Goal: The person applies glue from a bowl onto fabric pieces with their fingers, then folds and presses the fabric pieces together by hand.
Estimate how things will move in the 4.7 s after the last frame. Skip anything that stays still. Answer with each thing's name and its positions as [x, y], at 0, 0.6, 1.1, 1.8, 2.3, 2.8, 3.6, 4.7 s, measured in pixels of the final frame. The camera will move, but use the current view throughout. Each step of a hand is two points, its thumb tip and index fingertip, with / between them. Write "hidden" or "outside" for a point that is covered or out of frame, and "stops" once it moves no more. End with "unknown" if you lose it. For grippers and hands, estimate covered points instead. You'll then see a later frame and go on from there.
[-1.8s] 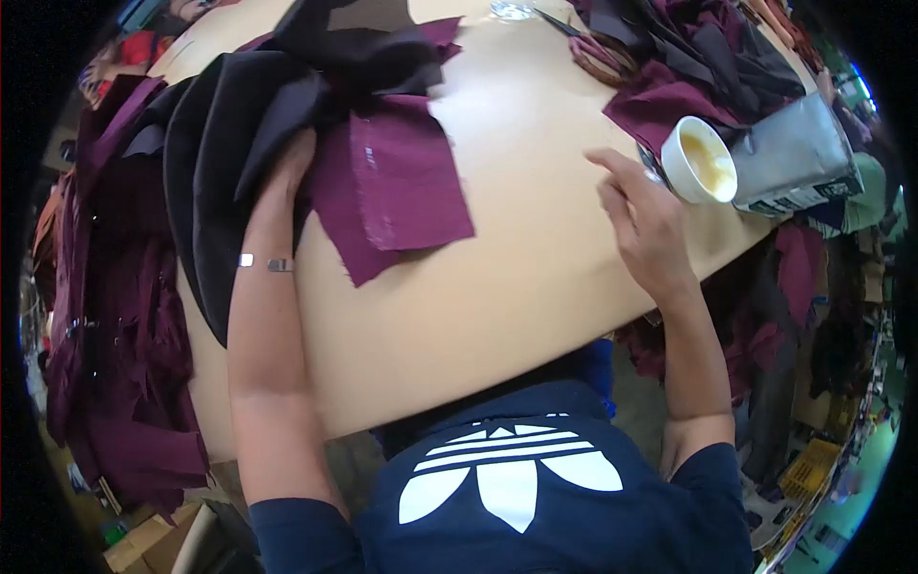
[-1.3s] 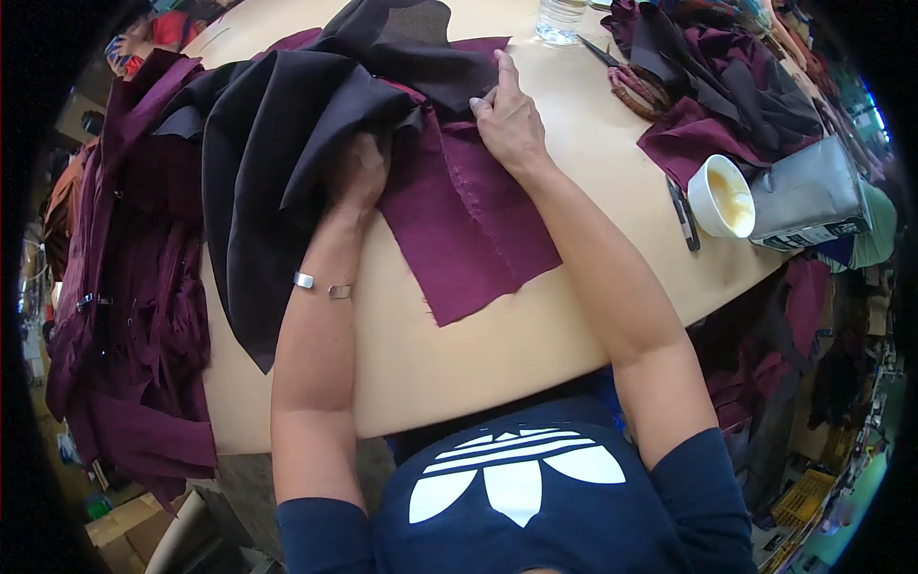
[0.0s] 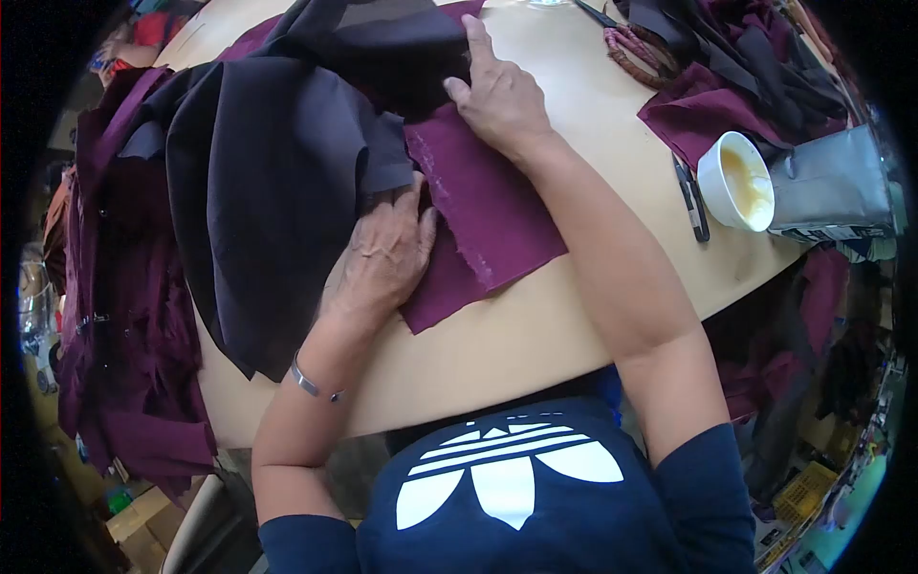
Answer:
black and maroon zippered fabric piece: [366, 122] [377, 138] [375, 146] [390, 173] [393, 178] [390, 168] stops
left hand: [429, 211]/[415, 174] [453, 229]/[436, 176] [443, 271]/[472, 248] [451, 283]/[480, 260] [459, 300]/[495, 271] [448, 280]/[477, 255] [431, 260]/[473, 231] [430, 239]/[463, 211]
right hand: [462, 80]/[468, 17] [498, 139]/[485, 77] [540, 181]/[525, 113] [561, 218]/[541, 168] [560, 219]/[534, 180] [562, 214]/[540, 162] [546, 175]/[520, 119] [492, 304]/[460, 286]

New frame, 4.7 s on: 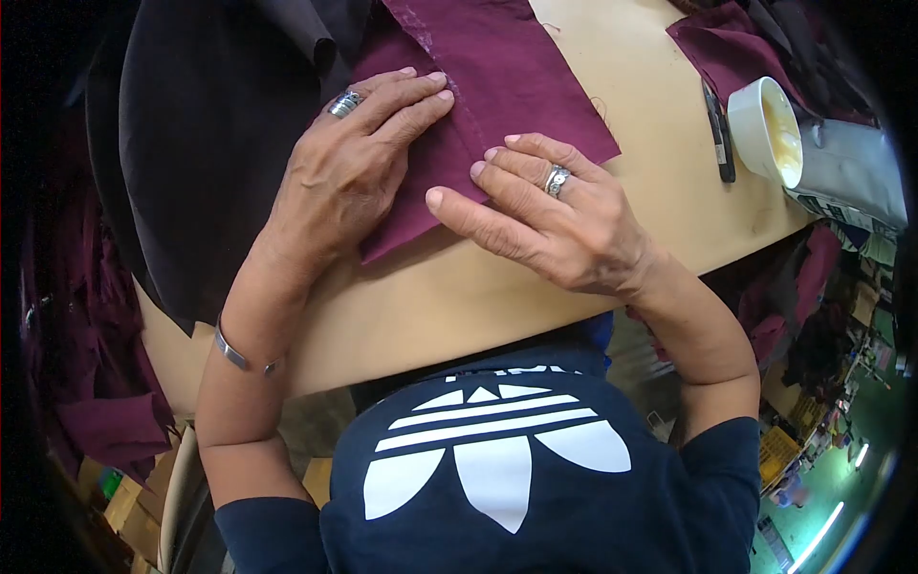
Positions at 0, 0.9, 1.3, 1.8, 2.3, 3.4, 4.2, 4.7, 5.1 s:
black and maroon zippered fabric piece: [344, 29] [366, 53] [371, 57] [377, 60] [371, 46] [371, 38] [378, 30] [382, 25] [385, 19]
left hand: [397, 135]/[446, 97] [408, 167]/[446, 128] [403, 167]/[454, 121] [428, 190]/[481, 155] [395, 141]/[444, 100] [385, 117]/[433, 72] [388, 94]/[426, 60] [384, 95]/[438, 54] [388, 92]/[429, 48]
right hand: [481, 223]/[438, 195] [574, 84]/[567, 15] [529, 32]/outside [530, 27]/outside [527, 26]/outside [525, 11]/outside [524, 8]/outside outside outside

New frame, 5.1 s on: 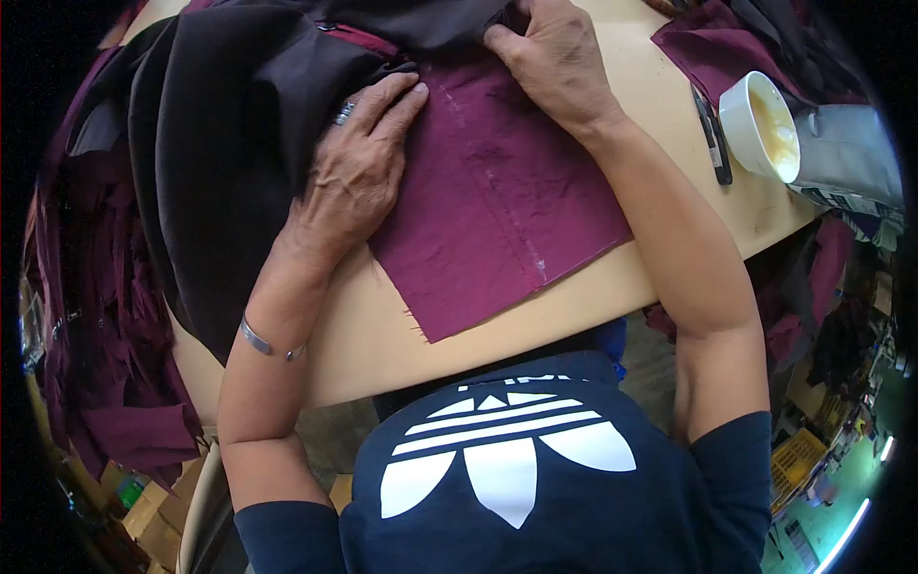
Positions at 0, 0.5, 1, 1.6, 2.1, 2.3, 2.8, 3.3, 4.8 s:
black and maroon zippered fabric piece: [380, 65] [379, 63] [366, 89] [369, 84] [385, 90] [387, 90] [383, 96] [380, 88] [367, 41]
left hand: [392, 131]/[423, 87] [387, 116]/[419, 90] [385, 3]/outside outside [401, 37]/[374, 2] [387, 43]/[366, 8] [399, 56]/[376, 7] [387, 41]/outside [332, 59]/outside
right hand: [495, 27]/outside [501, 46]/[473, 2] [440, 130]/[420, 106] [423, 110]/[408, 87] [504, 205]/[474, 178] [533, 271]/[498, 251] [495, 277]/[450, 252] [475, 265]/[424, 234] [762, 180]/[761, 149]

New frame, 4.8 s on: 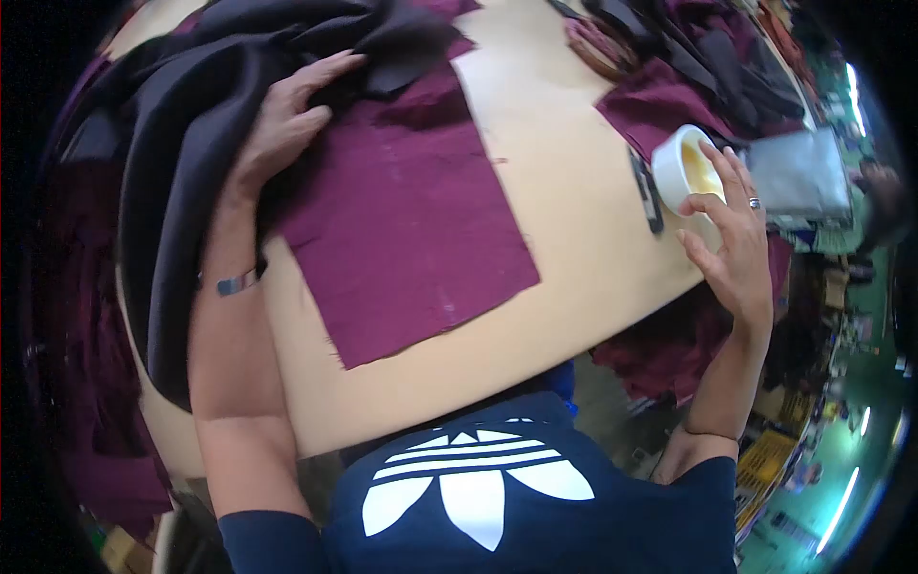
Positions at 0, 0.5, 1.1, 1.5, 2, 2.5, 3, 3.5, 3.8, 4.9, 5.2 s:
black and maroon zippered fabric piece: [344, 108] [330, 151] [326, 152] [328, 154] [329, 155] [328, 155] [324, 153] [337, 110] [333, 119] [324, 151] [324, 152]
left hand: [312, 123]/[357, 56] [330, 107]/[368, 54] [327, 116]/[365, 60] [327, 117]/[366, 62] [325, 117]/[365, 63] [323, 119]/[364, 64] [326, 120]/[365, 65] [317, 118]/[355, 59] unknown
right hand: [689, 227]/[687, 202] [398, 111]/[360, 101] [413, 171]/[387, 168] [427, 198]/[394, 191] [436, 223]/[392, 207] [449, 261]/[407, 232] [476, 348]/[445, 322] [699, 229]/[712, 179] [688, 223]/[692, 176] [393, 113]/[354, 109] [394, 161]/[372, 161]

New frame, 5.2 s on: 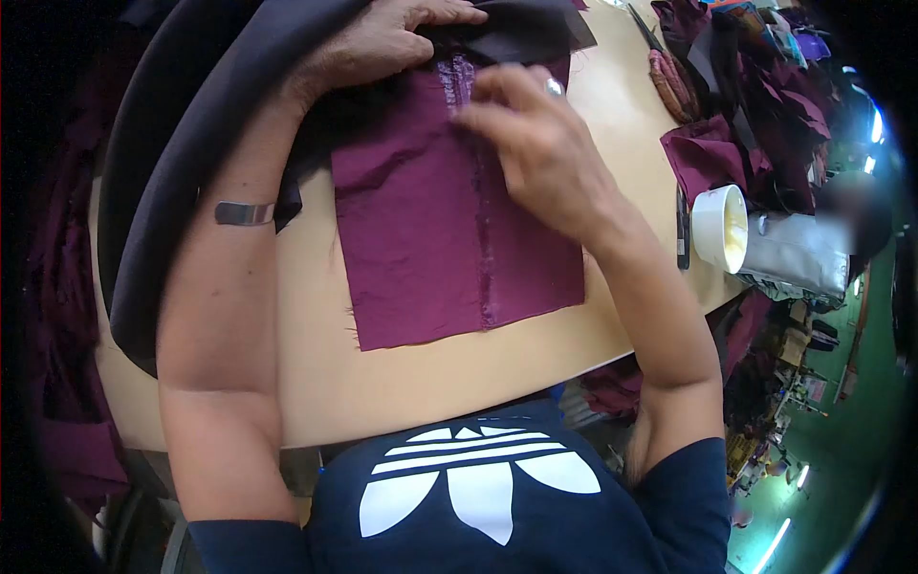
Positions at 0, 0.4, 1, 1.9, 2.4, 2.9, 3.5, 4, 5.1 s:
black and maroon zippered fabric piece: [394, 93] [397, 96] [393, 96] [393, 98] [392, 94] [388, 87] [387, 69] [303, 8] [356, 184]
left hand: [405, 62]/[473, 15] [405, 62]/[474, 18] [400, 64]/[472, 19] [402, 64]/[474, 19] [404, 63]/[477, 18] [405, 63]/[471, 18] [465, 23]/[478, 16] outside [196, 305]/[197, 221]
right hand: [491, 130]/[466, 122] [511, 186]/[468, 163] [516, 229]/[466, 207] [525, 241]/[483, 231] [494, 263]/[480, 245] [495, 167]/[468, 153] [632, 107]/[657, 46] [645, 115]/[682, 56] [633, 114]/[663, 39]

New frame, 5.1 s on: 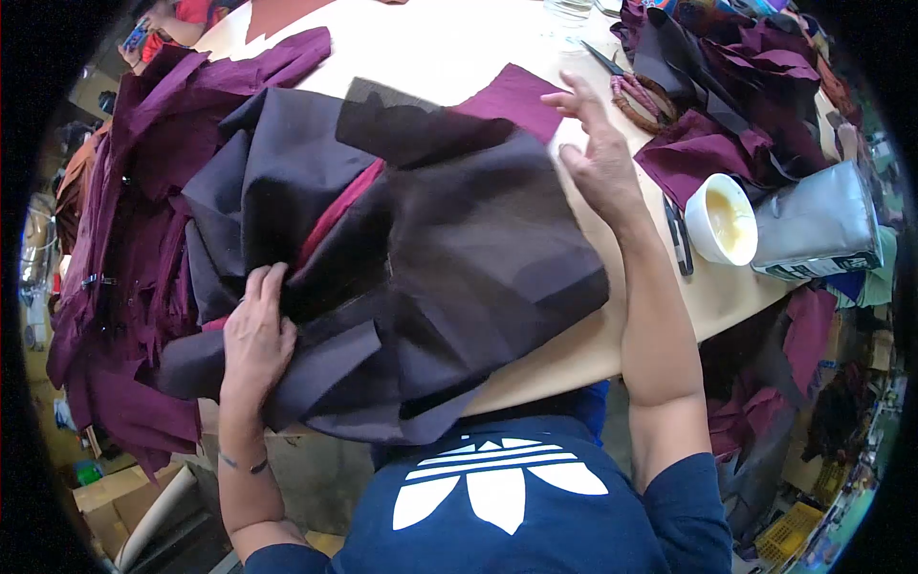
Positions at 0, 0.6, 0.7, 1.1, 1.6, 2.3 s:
black and maroon zippered fabric piece: [380, 244] [361, 231] [361, 185] [354, 242] [326, 241] [365, 238]
left hand: [278, 316]/[281, 265] [261, 201]/[277, 174] [393, 281]/[419, 245] [344, 297]/[355, 286] [431, 212]/[442, 191] [364, 158]/[357, 150]
right hand: [567, 146]/[560, 72] [535, 150]/[507, 88] [529, 151]/[500, 93] [553, 188]/[512, 134] [557, 219]/[533, 150] [555, 362]/[518, 333]

